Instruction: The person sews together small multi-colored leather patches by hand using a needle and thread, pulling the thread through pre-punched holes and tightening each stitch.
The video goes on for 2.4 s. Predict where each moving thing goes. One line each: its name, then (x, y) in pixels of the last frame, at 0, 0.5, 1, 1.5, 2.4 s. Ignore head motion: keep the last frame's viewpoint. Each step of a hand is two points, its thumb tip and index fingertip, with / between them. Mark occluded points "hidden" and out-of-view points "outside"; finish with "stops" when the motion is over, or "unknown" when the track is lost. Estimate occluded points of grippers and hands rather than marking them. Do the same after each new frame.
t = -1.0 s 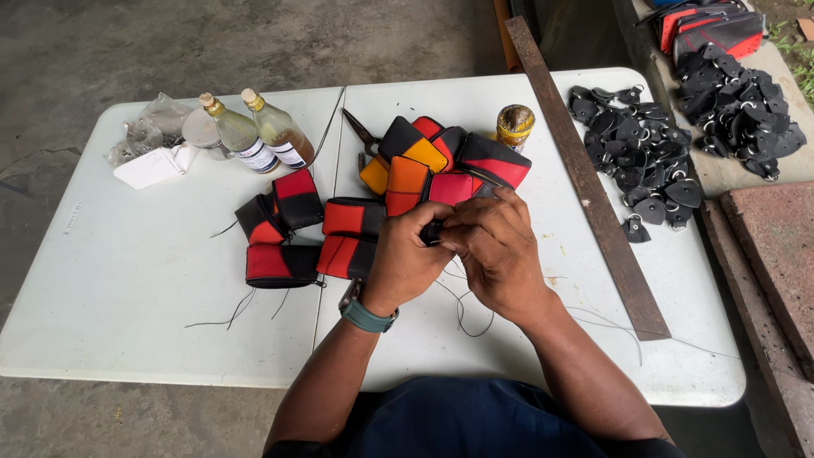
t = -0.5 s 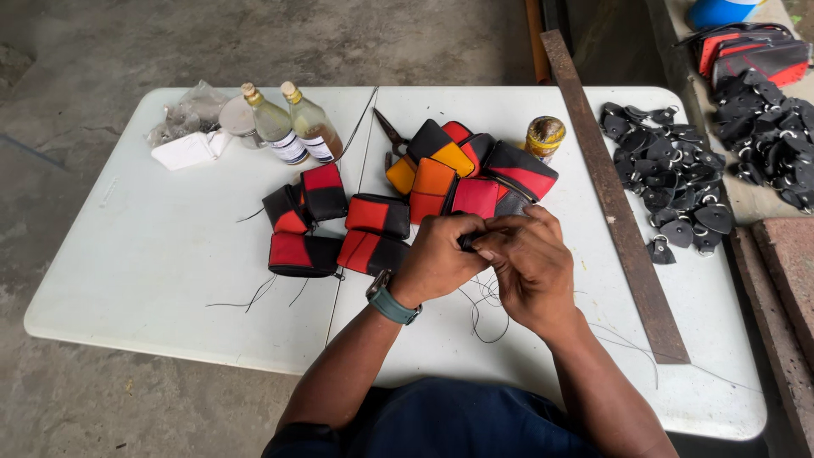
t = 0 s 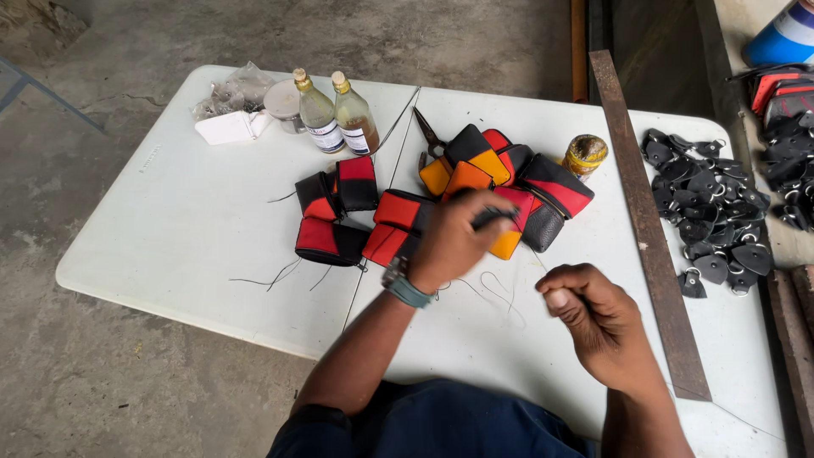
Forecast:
small black leather piece: (492, 218) (459, 184) (485, 195) (485, 195) (472, 197)
needle with black thread: (504, 288) (461, 248) (494, 263) (471, 280) (480, 262)
left hand: (510, 223)/(508, 208) (473, 189)/(470, 172) (494, 198)/(499, 179) (489, 197)/(495, 180) (486, 194)/(484, 181)
right hand: (546, 295)/(544, 290) (624, 270)/(630, 257) (496, 218)/(509, 212) (514, 225)/(528, 220) (484, 212)/(496, 210)

